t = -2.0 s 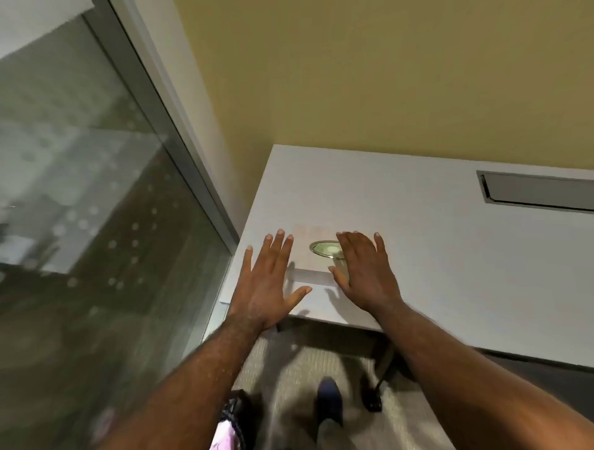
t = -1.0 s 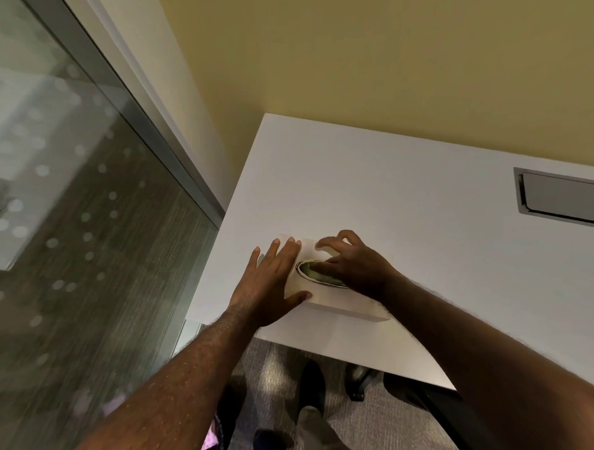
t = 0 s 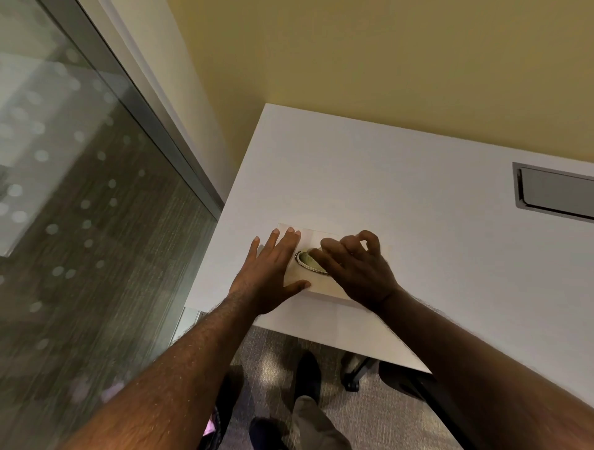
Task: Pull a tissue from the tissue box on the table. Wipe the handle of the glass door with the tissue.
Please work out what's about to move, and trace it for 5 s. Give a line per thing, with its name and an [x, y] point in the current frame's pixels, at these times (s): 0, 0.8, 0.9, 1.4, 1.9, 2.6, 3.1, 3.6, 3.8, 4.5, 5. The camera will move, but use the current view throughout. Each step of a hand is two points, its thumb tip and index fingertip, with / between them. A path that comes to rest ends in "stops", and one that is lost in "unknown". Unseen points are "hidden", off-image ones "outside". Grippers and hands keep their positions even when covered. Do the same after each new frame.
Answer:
white tissue: hidden [280, 342] [263, 359] outside hidden hidden hidden hidden hidden hidden hidden
left hand: [310, 280]/[297, 231] [293, 282]/[272, 241] [260, 291]/[251, 254] outside unknown
right hand: [329, 252]/[318, 243] [258, 260]/[247, 246] [233, 277]/[209, 264] outside unknown

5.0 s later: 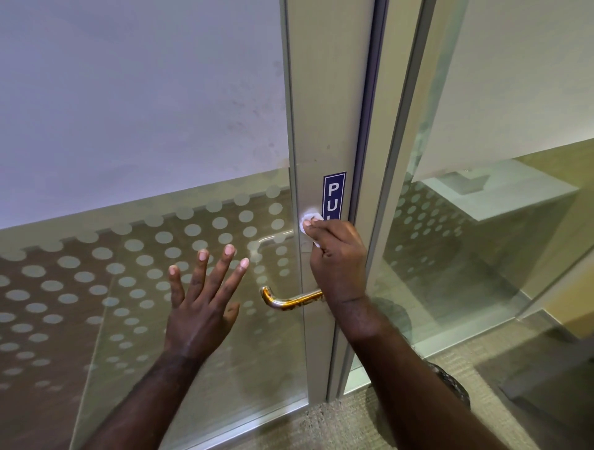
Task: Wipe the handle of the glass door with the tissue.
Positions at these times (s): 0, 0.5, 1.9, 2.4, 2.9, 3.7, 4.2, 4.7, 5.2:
white tissue: [311, 223] [311, 242] [332, 274] [336, 280] [327, 283] [313, 293] [325, 287] [295, 302] [260, 291]
right hand: [317, 230]/[314, 221] [320, 256]/[312, 242] [353, 300]/[336, 275] [346, 288]/[336, 280] [343, 282]/[328, 270] [315, 305]/[304, 286] [342, 288]/[324, 274] [314, 305]/[296, 284] [267, 314]/[261, 286]

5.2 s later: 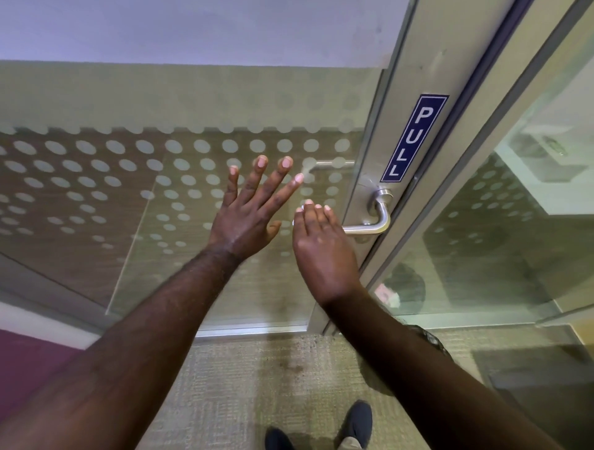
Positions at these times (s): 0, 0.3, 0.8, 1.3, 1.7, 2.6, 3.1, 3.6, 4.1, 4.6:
white tissue: [304, 212] hidden hidden hidden [376, 249] [375, 232] [365, 234] [339, 234] [298, 243] [311, 219]
right hand: [306, 236]/[306, 207] [300, 224]/[303, 220] [299, 231]/[302, 212] [319, 277]/[307, 263] [380, 244]/[376, 240] [372, 230]/[383, 226] [359, 232]/[376, 230] [334, 236]/[348, 228] [295, 257]/[300, 237] [324, 244]/[314, 221]

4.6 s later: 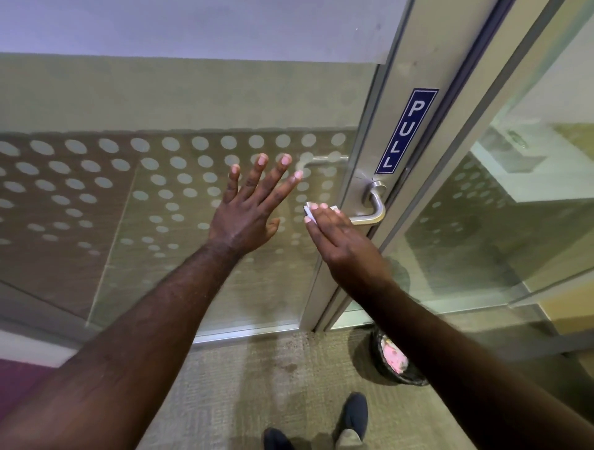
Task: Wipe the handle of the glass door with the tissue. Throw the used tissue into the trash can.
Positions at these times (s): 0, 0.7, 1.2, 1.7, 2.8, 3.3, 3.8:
white tissue: [311, 212] hidden hidden hidden [504, 309] [482, 316] [456, 316]
left hand: [275, 218]/[294, 168] [277, 217]/[294, 169] [273, 215]/[292, 169] [273, 220]/[293, 167] [460, 308]/[477, 274] [456, 288]/[471, 257] [455, 286]/[468, 256]
right hand: [326, 235]/[315, 214] [296, 219]/[298, 214] [299, 211]/[297, 212] [307, 259]/[314, 271] [506, 322]/[511, 316] [488, 327]/[488, 326] [475, 329]/[472, 327]

